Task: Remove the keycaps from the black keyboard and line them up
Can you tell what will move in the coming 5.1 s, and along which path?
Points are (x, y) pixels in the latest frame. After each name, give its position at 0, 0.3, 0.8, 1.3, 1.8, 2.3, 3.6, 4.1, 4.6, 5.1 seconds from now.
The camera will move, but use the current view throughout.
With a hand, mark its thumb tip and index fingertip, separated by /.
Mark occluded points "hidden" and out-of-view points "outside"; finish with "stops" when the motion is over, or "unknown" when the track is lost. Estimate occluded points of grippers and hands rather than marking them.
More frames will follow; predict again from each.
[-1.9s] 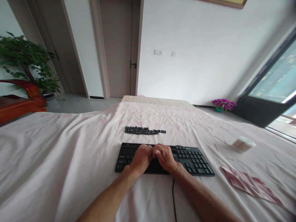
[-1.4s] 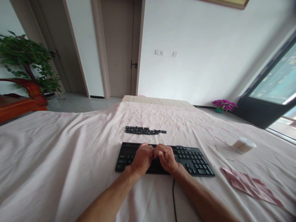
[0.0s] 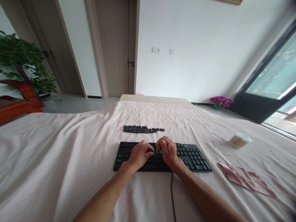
wire keycap puller: (164, 141) (160, 142) (156, 141) hidden hidden hidden (166, 138) (162, 141) (164, 144) (164, 144)
black keycap: (150, 151) (150, 151) (150, 144) (150, 128) (148, 127) stops
left hand: (152, 154)/(153, 151) (153, 153)/(152, 152) (150, 146)/(150, 145) (142, 142)/(144, 142) (142, 143)/(144, 144) (143, 143)/(144, 144) (156, 147)/(157, 149) (155, 152)/(155, 154) (160, 151)/(158, 154) (155, 149)/(158, 144)
right hand: (162, 140)/(158, 147) (158, 138)/(155, 143) (153, 145)/(151, 145) (152, 129)/(151, 129) (150, 125)/(150, 126) (150, 124)/(150, 125) (161, 142)/(159, 149) (157, 145)/(157, 153) (162, 145)/(161, 153) (164, 143)/(158, 144)

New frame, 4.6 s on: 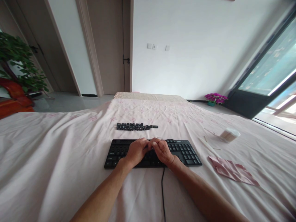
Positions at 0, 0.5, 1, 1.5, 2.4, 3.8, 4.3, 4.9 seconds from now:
wire keycap puller: (155, 140) (154, 140) (149, 141) hidden hidden (158, 135) (159, 142) (162, 140)
black keycap: hidden (148, 143) (146, 140) (146, 123) (144, 125) stops
left hand: (151, 147)/(149, 151) (147, 145)/(150, 140) (147, 145)/(149, 136) (146, 145)/(150, 140) (146, 146)/(150, 144) (151, 150)/(152, 150) (155, 149)/(153, 152) (150, 150)/(155, 147)
right hand: (153, 141)/(151, 149) (155, 139)/(149, 140) (148, 142)/(148, 143) (148, 122)/(148, 123) (145, 117)/(146, 121) (155, 138)/(152, 147) (157, 144)/(154, 151) (159, 141)/(155, 148)

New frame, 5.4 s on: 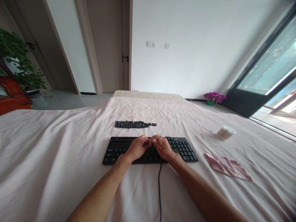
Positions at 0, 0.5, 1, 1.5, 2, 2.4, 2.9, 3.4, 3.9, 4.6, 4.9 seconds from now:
wire keycap puller: (156, 137) (157, 141) (151, 136) (154, 128) (155, 125) (155, 122) (155, 119) (161, 132) (161, 132) (161, 136) (162, 136)
black keycap: (147, 141) (147, 139) (147, 136) (150, 130) (146, 120) stops
left hand: (149, 146)/(150, 148) (154, 145)/(152, 148) (149, 143)/(149, 135) (147, 140)/(146, 131) (146, 142)/(150, 137) (146, 142)/(150, 138) (147, 142)/(151, 139) (148, 144)/(152, 142) (149, 145)/(153, 143) (153, 145)/(154, 146) (155, 146)/(155, 148)
right hand: (153, 139)/(151, 146) (158, 141)/(153, 146) (154, 137)/(150, 137) (152, 128)/(152, 130) (149, 119)/(148, 120) (148, 120)/(147, 121) (151, 114)/(149, 120) (159, 131)/(157, 137) (156, 136)/(154, 142) (156, 138)/(154, 145) (158, 138)/(155, 145)

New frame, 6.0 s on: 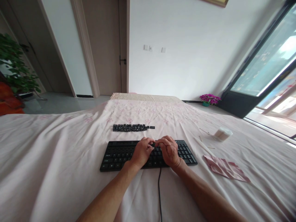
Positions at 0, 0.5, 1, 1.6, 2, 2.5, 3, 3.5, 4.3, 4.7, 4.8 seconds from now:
wire keycap puller: (161, 142) (154, 144) (160, 133) hidden hidden hidden hidden hidden (156, 132) (165, 133) (164, 134)
black keycap: (153, 144) (150, 141) (153, 134) (147, 123) (147, 125) stops
left hand: (152, 148)/(155, 143) (150, 143)/(150, 136) (149, 142)/(151, 140) (150, 146)/(154, 146) stops
right hand: (160, 143)/(155, 144) (154, 144)/(152, 143) (155, 134)/(155, 134) (149, 122)/(149, 122) (149, 123)/(148, 123) (150, 122)/(150, 124) (149, 124)/(148, 125) (148, 124)/(147, 123) (156, 126)/(153, 127) (161, 136)/(158, 142) (160, 137)/(158, 144)

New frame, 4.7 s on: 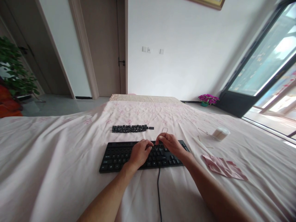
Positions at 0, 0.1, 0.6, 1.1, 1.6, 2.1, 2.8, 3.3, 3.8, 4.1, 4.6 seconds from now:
wire keycap puller: (163, 133) (163, 134) (162, 138) (164, 142) (164, 144) (165, 147) (160, 145) (158, 144) stops
left hand: (150, 148)/(153, 146) (150, 148)/(153, 146) (155, 151)/(155, 150) (158, 147)/(156, 151) (159, 147)/(157, 149) (154, 150)/(157, 146) (154, 149)/(154, 147) (153, 143)/(154, 144) (153, 145)/(156, 142) stops
right hand: (159, 136)/(157, 143) (159, 137)/(157, 144) (158, 141)/(156, 149) (160, 143)/(158, 150) (164, 142)/(159, 149) (168, 139)/(162, 139) (159, 144)/(158, 146) (158, 144)/(158, 147) (159, 144)/(159, 148) (158, 144)/(158, 147) (157, 144)/(156, 146)

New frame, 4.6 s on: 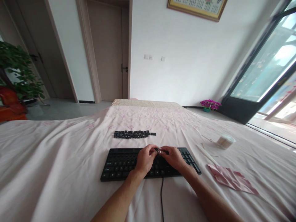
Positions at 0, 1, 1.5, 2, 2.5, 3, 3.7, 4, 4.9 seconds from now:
wire keycap puller: (160, 150) hidden hidden hidden (158, 135) (168, 146) (171, 142) (171, 143) (173, 145)
black keycap: (156, 149) (155, 131) (150, 130) stops
left hand: (156, 152)/(158, 148) (154, 151)/(156, 146) (154, 151)/(157, 148) (154, 151)/(157, 148) (154, 152)/(158, 150) (155, 154)/(159, 153) (156, 155)/(160, 154) (156, 156)/(160, 154) (158, 158)/(161, 157)
right hand: (159, 152)/(159, 153) (157, 131)/(157, 132) (153, 129)/(151, 129) (151, 129)/(151, 129) (155, 126)/(153, 132) (168, 137)/(163, 141) (165, 142)/(165, 148) (167, 142)/(165, 150) (166, 147)/(163, 155)

